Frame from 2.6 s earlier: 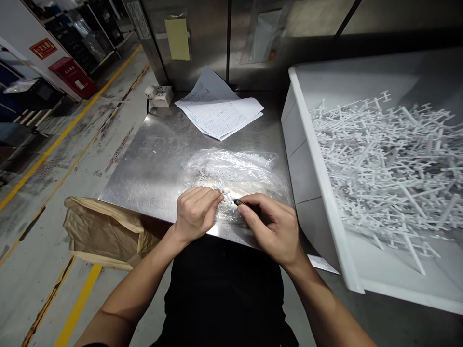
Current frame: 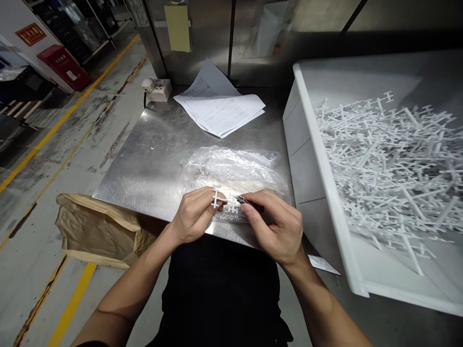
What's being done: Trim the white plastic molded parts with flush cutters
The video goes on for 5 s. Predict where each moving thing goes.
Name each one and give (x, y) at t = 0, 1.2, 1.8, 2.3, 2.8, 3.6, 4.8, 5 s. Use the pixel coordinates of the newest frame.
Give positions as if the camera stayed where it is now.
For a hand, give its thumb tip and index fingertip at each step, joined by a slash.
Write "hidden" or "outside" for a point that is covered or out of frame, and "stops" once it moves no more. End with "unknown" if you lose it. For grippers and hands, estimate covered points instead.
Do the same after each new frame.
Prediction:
white plastic molded sprue: (224, 200) (222, 201) (225, 200) (227, 198) (225, 200) (228, 202) (235, 211) (235, 211)
left hand: (220, 202)/(228, 208) (219, 202)/(218, 212) (223, 200)/(219, 212) (222, 196)/(222, 205) (222, 196)/(222, 204) (221, 199)/(222, 205) (230, 212)/(231, 215) (226, 213)/(232, 217)

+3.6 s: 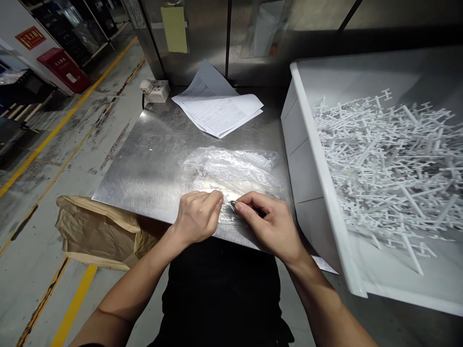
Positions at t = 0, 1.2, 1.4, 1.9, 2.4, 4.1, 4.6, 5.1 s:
white plastic molded sprue: (226, 202) (233, 211) (233, 211) (236, 212) (233, 210) (199, 210) hidden hidden
left hand: (219, 199)/(221, 205) (228, 213)/(230, 216) (225, 214)/(230, 217) (225, 213)/(232, 215) (222, 212)/(223, 222) (193, 217)/(192, 214) (100, 236)/(96, 238) (105, 210)/(88, 200)
right hand: (236, 203)/(236, 211) (238, 201)/(236, 202) (238, 201)/(235, 203) (240, 199)/(239, 208) (238, 205)/(235, 207) unknown

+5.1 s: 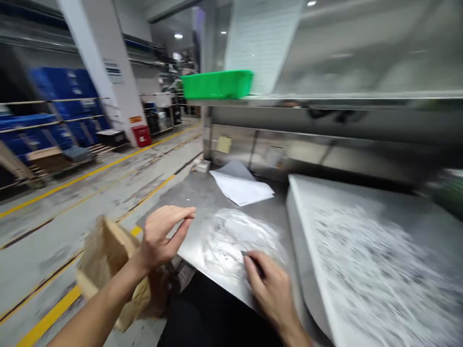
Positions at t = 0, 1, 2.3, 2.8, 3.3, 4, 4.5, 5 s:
small flush cutters: (247, 254) (258, 268) (247, 260) (247, 261) (247, 263) (253, 252) (257, 252) (262, 252)
white plastic molded sprue: hidden hidden hidden hidden hidden (227, 233) (234, 239) (240, 245)
right hand: (247, 257)/(244, 258) (249, 258)/(246, 262) (238, 256)/(243, 257) (235, 255)/(240, 260) (240, 260)/(245, 267) (246, 250)/(247, 249) unknown

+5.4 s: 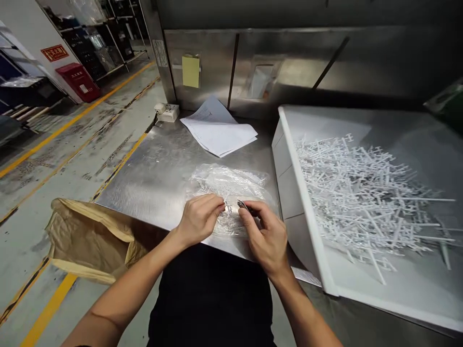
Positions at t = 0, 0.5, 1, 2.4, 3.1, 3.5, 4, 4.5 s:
white plastic molded sprue: (228, 207) (233, 209) (234, 212) (234, 217) (237, 219) (237, 217) (224, 206) (224, 207)
left hand: (224, 204)/(223, 213) (228, 211)/(230, 216) (230, 214)/(232, 220) (229, 216)/(227, 224) (231, 218)/(226, 228) (231, 215)/(231, 220) (223, 207)/(228, 213) (223, 205)/(224, 214)
right hand: (242, 210)/(241, 206) (244, 209)/(242, 206) (243, 209)/(240, 207) (240, 212)/(238, 214) (240, 210)/(239, 216) (243, 208)/(241, 213) (242, 212)/(238, 211) (240, 214)/(235, 214)

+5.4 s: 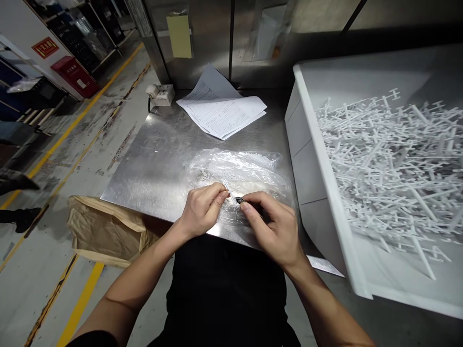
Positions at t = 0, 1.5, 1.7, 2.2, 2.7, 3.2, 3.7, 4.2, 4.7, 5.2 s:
left hand: (226, 192)/(223, 203) (230, 198)/(232, 201) (230, 199)/(233, 203) (226, 194)/(227, 197) (225, 195)/(227, 198) (228, 196)/(229, 200) (227, 194)/(229, 197) (225, 197)/(226, 198) (227, 199)/(227, 201) (227, 196)/(228, 197)

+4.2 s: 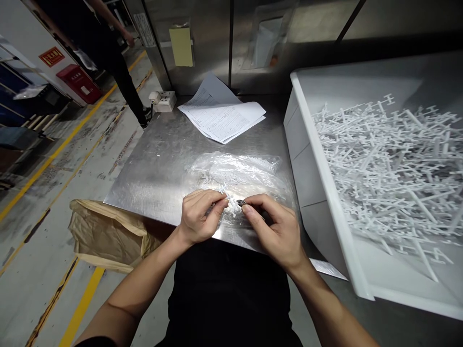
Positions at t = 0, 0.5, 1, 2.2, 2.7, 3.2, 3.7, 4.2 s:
white plastic molded sprue: (231, 200) (231, 202) (228, 196) (241, 210) (242, 209) (242, 211) (240, 208) (241, 212)
left hand: (227, 200)/(228, 201) (229, 202)/(228, 204) (228, 199)/(230, 199) (236, 208)/(241, 209) (237, 208)/(242, 210) (236, 210)/(241, 214) (237, 208)/(238, 210) (238, 213)/(240, 213)

